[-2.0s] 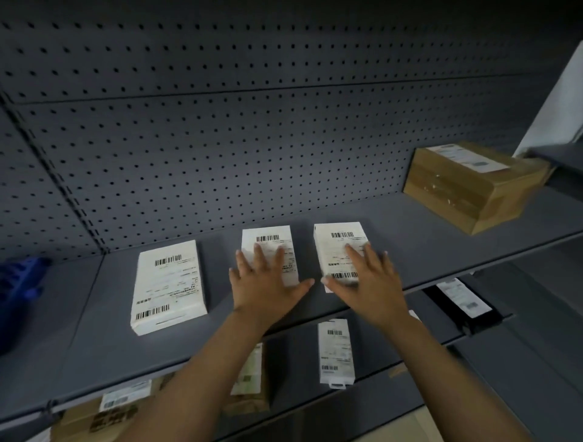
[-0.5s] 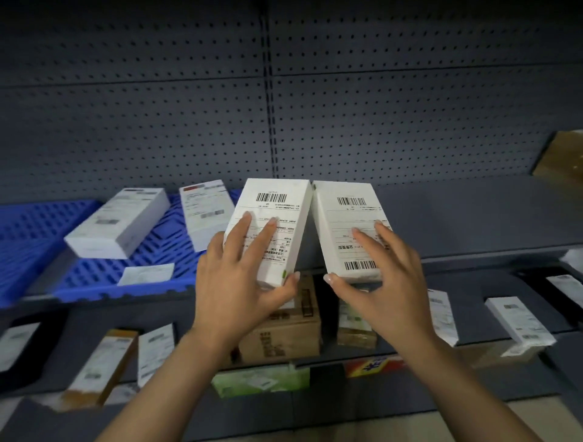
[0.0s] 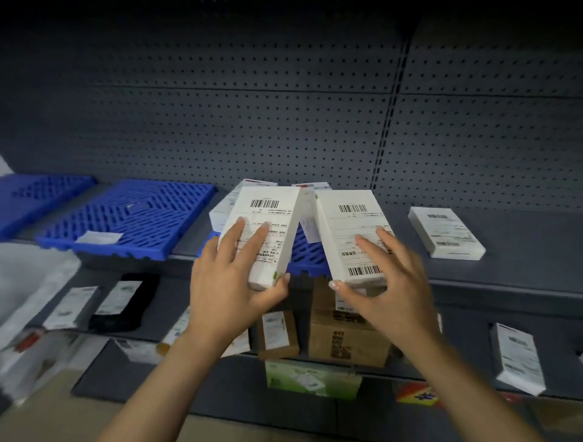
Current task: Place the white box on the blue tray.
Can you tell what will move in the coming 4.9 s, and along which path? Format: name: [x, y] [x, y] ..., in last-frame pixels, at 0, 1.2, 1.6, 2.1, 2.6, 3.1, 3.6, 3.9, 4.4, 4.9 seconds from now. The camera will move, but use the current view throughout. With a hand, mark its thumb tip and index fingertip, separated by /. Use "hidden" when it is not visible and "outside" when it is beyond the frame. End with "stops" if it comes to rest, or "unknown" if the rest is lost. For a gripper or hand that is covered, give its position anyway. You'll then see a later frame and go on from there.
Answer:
white box with green mark: [262, 232] [239, 189] stops
white labelled box: [353, 235] [318, 198] [314, 203] stops
white labelled box: [445, 233] [445, 233] [445, 233] [445, 233] [440, 229] [439, 208] [342, 181] [316, 189] stops
left hand: [286, 272]/[263, 228] [251, 206]/[245, 179] [261, 203]/[250, 176] [355, 223]/[348, 188] [408, 240]/[391, 206] [383, 244]/[367, 210] [308, 225]/[293, 196] [275, 225]/[267, 194] [303, 254]/[307, 214] [467, 374]/[467, 322]
right hand: [331, 284]/[356, 235] [291, 210]/[316, 191] [295, 207]/[322, 176] [390, 232]/[412, 209] [430, 247]/[453, 227] [436, 231]/[453, 204] [338, 207]/[352, 174] [303, 208]/[321, 181] [342, 266]/[379, 227] [559, 429]/outside

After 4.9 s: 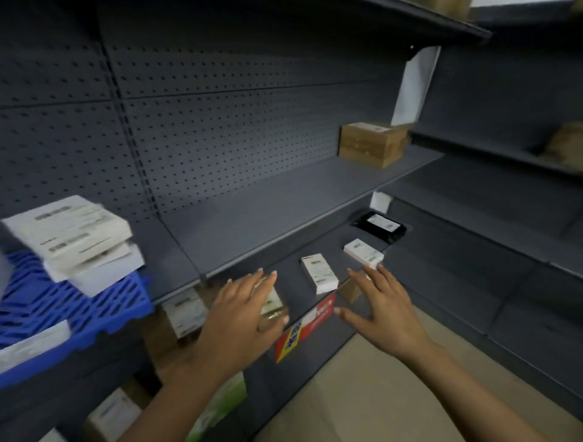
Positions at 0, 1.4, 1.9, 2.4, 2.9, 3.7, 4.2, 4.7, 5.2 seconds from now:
white box with red stripe: [319, 272] [319, 272] [319, 272] [320, 268] [343, 250] [344, 297] outside [24, 431] outside
white labelled box: [363, 252] [363, 252] [363, 252] [361, 252] [373, 238] [345, 249] [293, 306] [146, 265] [65, 199]
left hand: [284, 316]/[272, 278] [359, 258]/[338, 248] [356, 255]/[334, 250] [340, 275]/[318, 265] [359, 251]/[337, 248] [388, 294]/[344, 293] outside outside outside
right hand: [337, 310]/[348, 267] [412, 239]/[410, 225] [394, 235]/[386, 227] [365, 266]/[363, 250] [383, 250]/[374, 234] [379, 260]/[341, 242] [348, 332]/[290, 295] [185, 303]/[151, 249] [77, 230]/[65, 185]

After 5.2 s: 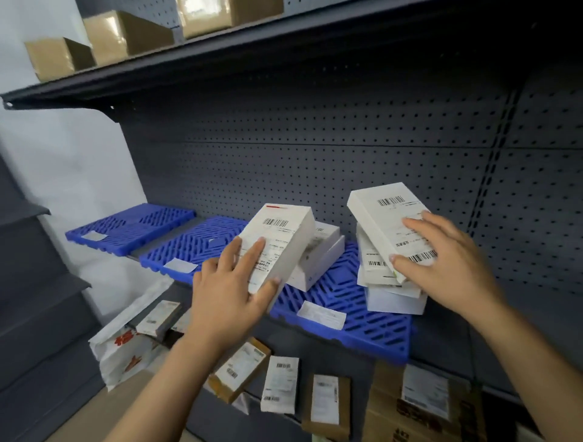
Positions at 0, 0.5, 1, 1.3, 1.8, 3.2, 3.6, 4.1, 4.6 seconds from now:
white box with red stripe: [275, 244] [307, 228] [307, 224] [303, 227] stops
white labelled box: [396, 228] [381, 232] [382, 231] [379, 229] [388, 232] stops
white labelled box: [281, 384] [281, 384] [281, 384] [281, 384] [281, 384] [281, 384] [281, 384] [283, 379] [301, 386]
left hand: [276, 276]/[261, 236] [305, 244]/[299, 217] [312, 246]/[304, 213] [289, 244]/[293, 217] [304, 289]/[315, 256] [198, 379]/[201, 354] [158, 356]/[167, 338] [163, 358]/[167, 338] [170, 373]/[172, 353]
right hand: [390, 259]/[404, 219] [374, 238]/[387, 224] [371, 235]/[388, 223] [364, 240]/[393, 222] [360, 282]/[386, 249] [260, 394]/[273, 359] [214, 378]/[235, 355] [243, 381]/[270, 362] [263, 398]/[286, 371]

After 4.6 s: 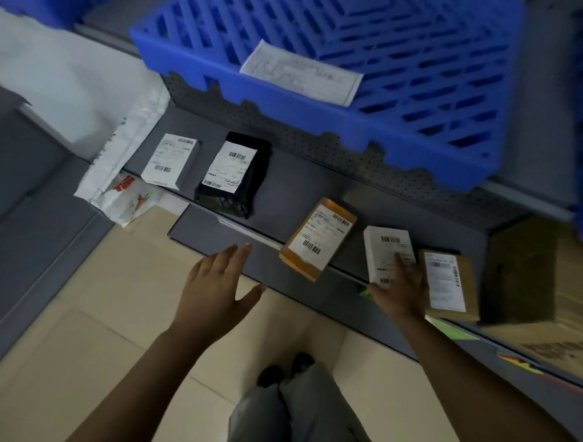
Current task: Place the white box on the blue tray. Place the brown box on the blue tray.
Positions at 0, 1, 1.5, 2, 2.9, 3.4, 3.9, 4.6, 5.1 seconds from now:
white labelled box: [390, 256] [253, 194] [240, 193] [243, 200] [98, 249] hidden hidden hidden hidden
white labelled box: [170, 161] [170, 161] [170, 161] [165, 152] outside hidden hidden hidden hidden
left hand: [263, 287]/[246, 247] [95, 176]/[105, 152] [154, 180]/[147, 152] [171, 176]/[162, 149] outside unknown
right hand: [368, 285]/[396, 254] [206, 226]/[248, 190] [200, 221]/[228, 187] [209, 226]/[236, 194] outside/[66, 274] unknown

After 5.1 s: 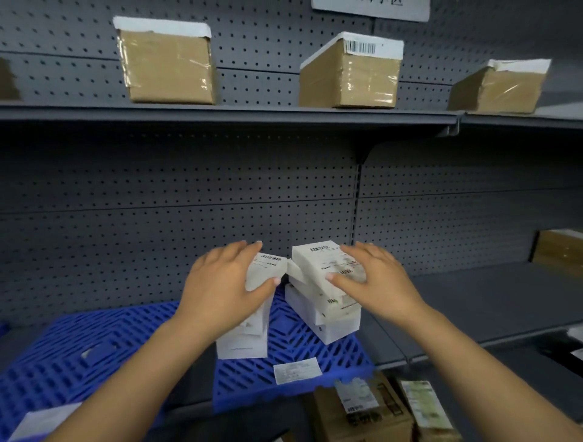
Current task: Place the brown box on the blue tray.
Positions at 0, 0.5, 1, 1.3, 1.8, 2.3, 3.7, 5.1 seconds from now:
white labelled box: [328, 267] [311, 257] stops
small brown labelled box: [168, 64] [168, 64] [168, 64] [168, 64] [177, 54] [171, 8] [10, 341] [65, 343]
brown labelled box: [352, 73] [352, 73] [352, 73] [352, 73] [345, 71] [366, 39] [120, 313] [121, 336]
left hand: [280, 275]/[261, 236] [282, 192]/[254, 134] [249, 66]/outside [243, 46]/outside [217, 63]/[162, 13] [235, 80]/[180, 3] [2, 391]/outside [27, 294]/[4, 228]
right hand: [328, 272]/[341, 240] [368, 187]/[374, 140] [365, 70]/[396, 9] [332, 54]/outside [333, 65]/[363, 29] [342, 89]/[376, 32] [108, 358]/[128, 300] [81, 294]/[100, 234]

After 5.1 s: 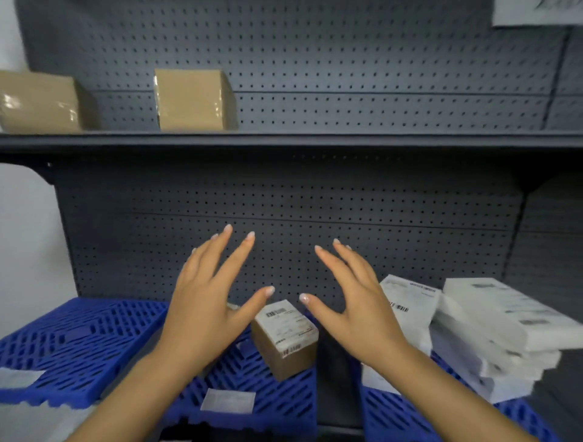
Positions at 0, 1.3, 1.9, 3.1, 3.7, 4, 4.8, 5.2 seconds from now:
small brown labelled box: [46, 103] [46, 103] [67, 106] [22, 97] [130, 287] [188, 285] [222, 295] [220, 293]
brown labelled box: [194, 100] [188, 101] [196, 108] [187, 79] [261, 290] [278, 288] [270, 299] [282, 305]
left hand: [270, 289]/[252, 231] [19, 108]/outside [90, 105]/[34, 48] outside [109, 344]/[86, 283] [175, 324]/[162, 276] [202, 324]/[196, 285] [267, 308]/[263, 251]
right hand: [302, 296]/[314, 243] [129, 104]/[160, 49] [146, 95]/[182, 68] [138, 153]/[163, 83] [246, 343]/[260, 298] [263, 321]/[275, 285] [257, 321]/[277, 293] [317, 310]/[343, 263]

